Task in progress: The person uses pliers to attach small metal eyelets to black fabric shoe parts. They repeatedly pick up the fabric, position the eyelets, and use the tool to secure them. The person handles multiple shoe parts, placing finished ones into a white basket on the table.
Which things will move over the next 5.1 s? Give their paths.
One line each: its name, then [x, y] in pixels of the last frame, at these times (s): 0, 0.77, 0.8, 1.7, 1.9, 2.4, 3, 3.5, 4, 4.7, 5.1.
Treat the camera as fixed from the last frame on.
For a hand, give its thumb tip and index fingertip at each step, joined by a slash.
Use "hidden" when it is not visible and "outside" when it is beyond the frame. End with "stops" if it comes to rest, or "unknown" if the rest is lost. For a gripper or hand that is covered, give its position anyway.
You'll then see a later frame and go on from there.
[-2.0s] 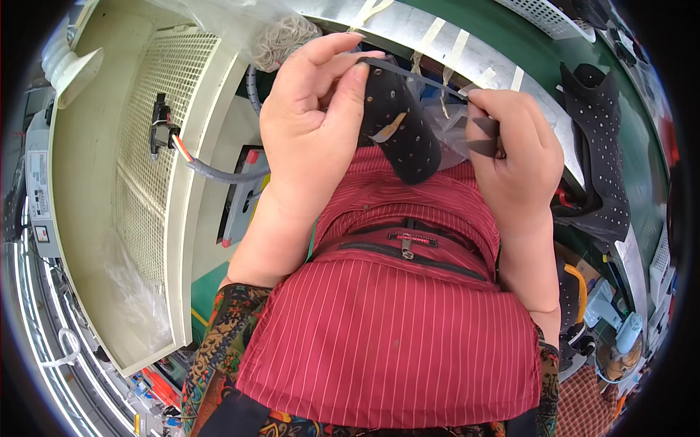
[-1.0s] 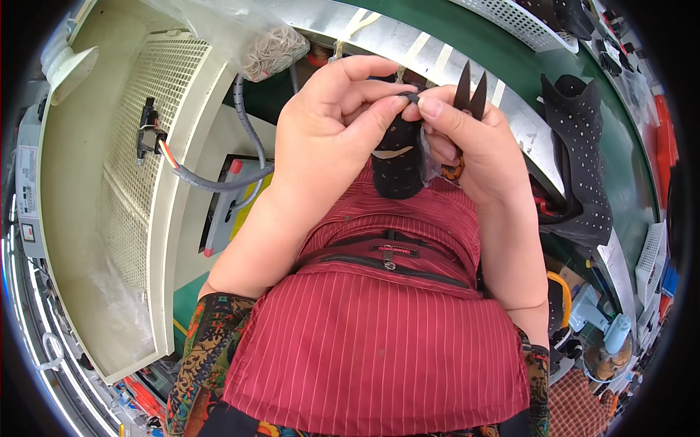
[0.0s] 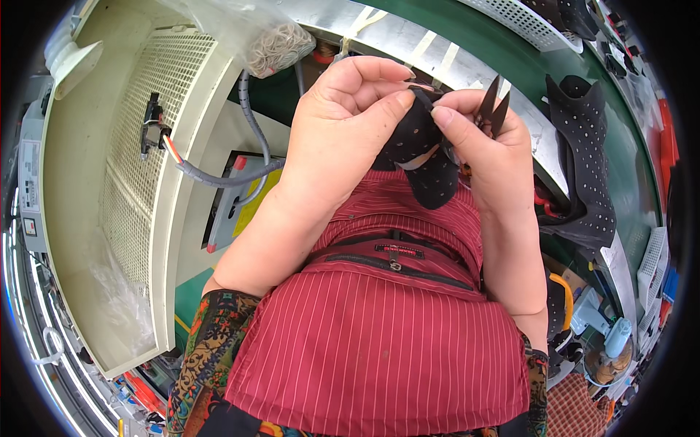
black studded fabric shoe upper: [421, 151] [408, 152] [412, 151] [614, 194] [522, 133] [460, 118] [460, 118] [458, 115] [463, 113] [463, 114] [468, 110]
dark metal thread snips: [491, 115] hidden hidden [633, 216] [574, 144] [487, 82] [486, 82] [487, 84] [498, 82] [495, 86] [504, 87]
thin gray tape strip: [424, 99] hidden hidden [626, 155] [553, 102] [463, 67] [465, 70] [466, 70] [468, 69] [467, 71] [474, 72]
left hand: [406, 97]/[403, 71] [394, 110]/[377, 92] [390, 109]/[375, 92] [614, 127]/[624, 103] [517, 54]/[513, 38] [454, 62]/[455, 66] [462, 61]/[461, 69] [462, 58]/[464, 65] [460, 66]/[460, 67] [459, 65]/[465, 74] [467, 64]/[465, 69]
right hand: [440, 114]/[438, 109] [430, 123]/[437, 119] [428, 121]/[435, 116] [611, 180]/[629, 181] [536, 70]/[535, 74] [467, 77]/[466, 81] [468, 73]/[465, 77] [469, 76]/[467, 76] [477, 73]/[474, 78] [476, 79]/[476, 86] [482, 80]/[483, 87]

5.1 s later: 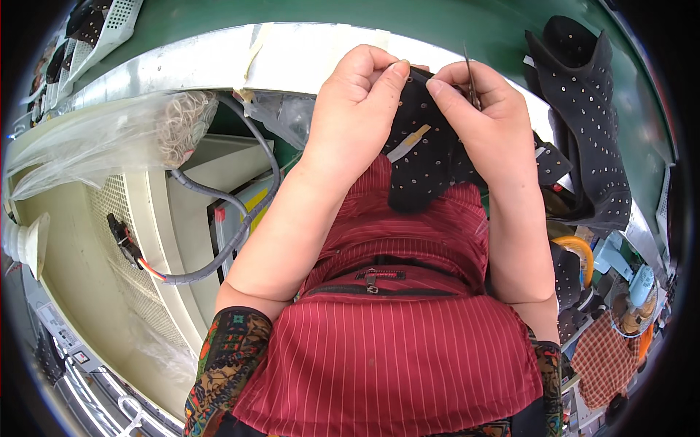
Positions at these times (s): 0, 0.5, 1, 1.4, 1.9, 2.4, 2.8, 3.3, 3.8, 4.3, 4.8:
black studded fabric shoe upper: [421, 140] [426, 151] [421, 190] [417, 224] [415, 280] [443, 307] [427, 299] [377, 266] [344, 239] [351, 265] [360, 257]
dark metal thread snips: [472, 85] [523, 112] [490, 231] [474, 249] [529, 225] [530, 273] [533, 262] [447, 205] [546, 285] [433, 249] [443, 224]
thin gray tape strip: [419, 73] [433, 89] [437, 135] [423, 163] [433, 249] [438, 279] [432, 270] [373, 251] [384, 242] [344, 235] [368, 223]
left hand: [405, 65]/[405, 72] [394, 73]/[400, 78] [385, 107]/[393, 110] [360, 146]/[373, 146] [340, 241]/[351, 233] [374, 280]/[392, 251] [378, 283]/[402, 254] [317, 311]/[346, 291] [282, 232]/[300, 200] [295, 257]/[312, 221] [311, 239]/[327, 206]
right hand: [435, 85]/[439, 91] [472, 110]/[475, 109] [489, 183]/[493, 163] [478, 205]/[480, 184] [478, 236]/[471, 207] [470, 289]/[473, 280] [469, 278]/[468, 249] [422, 215]/[388, 184] [517, 288]/[520, 274] [385, 259]/[391, 225] [407, 230]/[399, 209]

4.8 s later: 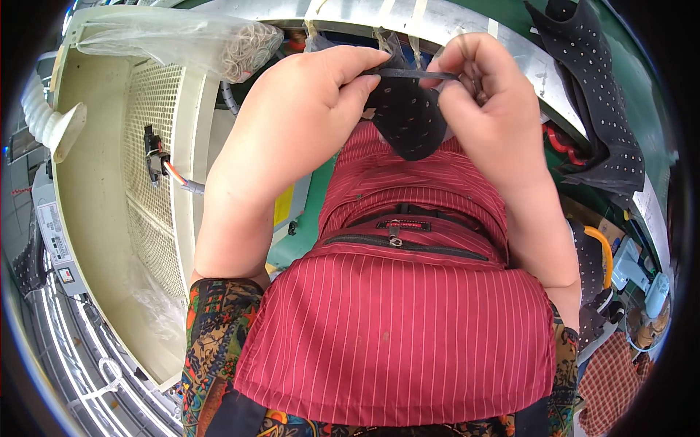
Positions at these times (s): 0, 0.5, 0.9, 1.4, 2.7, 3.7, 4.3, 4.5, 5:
black studded fabric shoe upper: [405, 111] [414, 120] [420, 123] [423, 138] [414, 141] [432, 139] [445, 151] [423, 140] [422, 140]
dark metal thread snips: [474, 79] [496, 90] [501, 68] [469, 83] [515, 73] [471, 76] [456, 96] [460, 105] [511, 83]
thin gray tape strip: [413, 73] [407, 90] [412, 86] [409, 114] [430, 94] [415, 101] [412, 115] [416, 105] [433, 98]
left hand: [365, 79]/[381, 61] [379, 98]/[393, 80] [386, 109]/[406, 86] [368, 130]/[398, 111] [394, 129]/[425, 101] [391, 133]/[409, 118] [404, 130]/[419, 112] [404, 120]/[420, 103] [404, 116]/[428, 89]
right hand: [445, 87]/[438, 63] [442, 102]/[444, 89] [446, 84]/[452, 76] [433, 110]/[433, 100] [471, 88]/[476, 84] [442, 96]/[450, 95] [427, 116]/[438, 110] [441, 108]/[441, 86] [473, 97]/[480, 89]

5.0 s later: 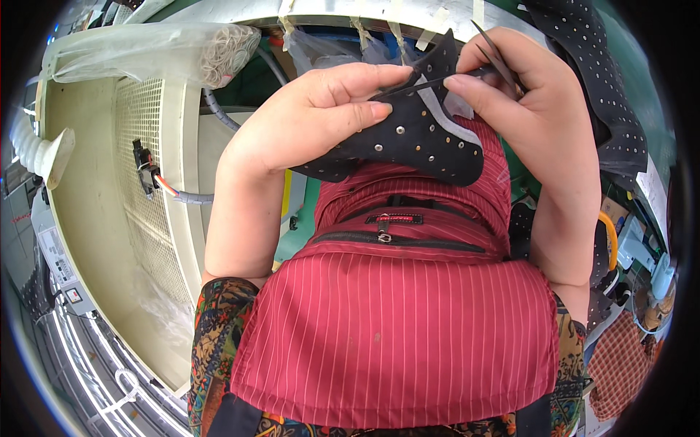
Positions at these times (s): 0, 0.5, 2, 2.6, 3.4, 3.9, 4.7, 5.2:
black studded fabric shoe upper: [407, 133] [413, 133] [405, 109] [406, 128] [308, 118] [345, 122] [401, 126] [431, 123]
dark metal thread snips: [501, 66] [485, 49] [514, 71] [473, 112] [668, 222] [419, 93] [463, 39] [446, 59]
thin gray tape strip: [416, 87] [414, 82] [417, 62] [412, 82] [437, 116] [340, 93] [396, 71] [405, 89]
left hand: [386, 110]/[410, 78] [382, 118]/[413, 79] [377, 80]/[386, 65] [373, 92]/[378, 82] [267, 92]/[275, 78] [303, 95]/[316, 72] [373, 99]/[394, 69] [388, 117]/[399, 98]
right hand: [459, 83]/[466, 74] [447, 73]/[458, 67] [476, 63]/[481, 49] [453, 91]/[452, 80] [655, 188]/[659, 174] [384, 113]/[375, 100] [432, 63]/[436, 56] [426, 84]/[433, 78]

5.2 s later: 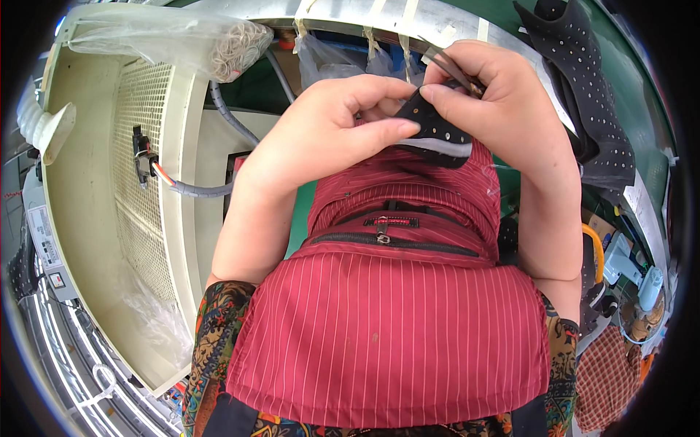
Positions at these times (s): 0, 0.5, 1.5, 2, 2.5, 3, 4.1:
black studded fabric shoe upper: [435, 129] [432, 139] [412, 124] [416, 131] [410, 130] [366, 87] [352, 89]
dark metal thread snips: [454, 71] [458, 83] [458, 158] [447, 163] [437, 163] [483, 152] [476, 54]
thin gray tape strip: [413, 96] [418, 95] [421, 89] [424, 97] [418, 100] [395, 92] [354, 60]
left hand: [396, 121]/[407, 104] [406, 113]/[415, 103] [399, 85]/[412, 83] [411, 90]/[417, 95] [405, 101]/[407, 96] [315, 66]/[312, 68] [297, 60]/[306, 65]
right hand: [434, 93]/[441, 88] [438, 96]/[445, 78] [466, 137]/[448, 101] [457, 141]/[438, 107] [453, 137]/[432, 109] [479, 151]/[472, 128] [411, 62]/[418, 60]

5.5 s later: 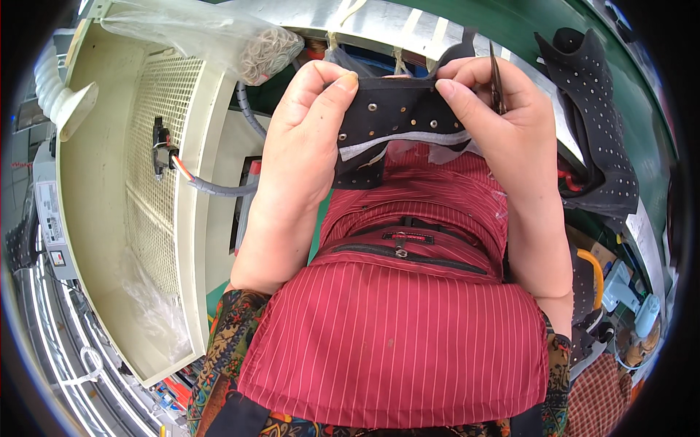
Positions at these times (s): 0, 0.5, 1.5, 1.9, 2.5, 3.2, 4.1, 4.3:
black studded fabric shoe upper: [396, 118] [393, 125] [396, 162] [403, 162] [374, 102] [283, 109] [364, 115] [382, 132]
dark metal thread snips: [497, 85] [487, 80] [455, 132] [457, 127] [526, 154] [612, 224] [436, 130] [485, 142]
thin gray tape strip: [396, 83] [391, 91] [420, 132] [417, 123] [415, 100] [421, 122] [362, 99] [389, 126]
left hand: [346, 75]/[354, 82] [342, 82]/[351, 89] [400, 145]/[414, 127] [414, 132]/[433, 111] [342, 91]/[355, 64] [224, 91]/[227, 61] [332, 94]/[348, 64] [366, 117]/[385, 96]
right hand: [448, 88]/[457, 94] [439, 86]/[443, 80] [438, 133]/[444, 124] [440, 134]/[433, 114] [502, 147]/[505, 131] [595, 215]/[594, 215] [414, 139]/[405, 93] [457, 149]/[449, 118]

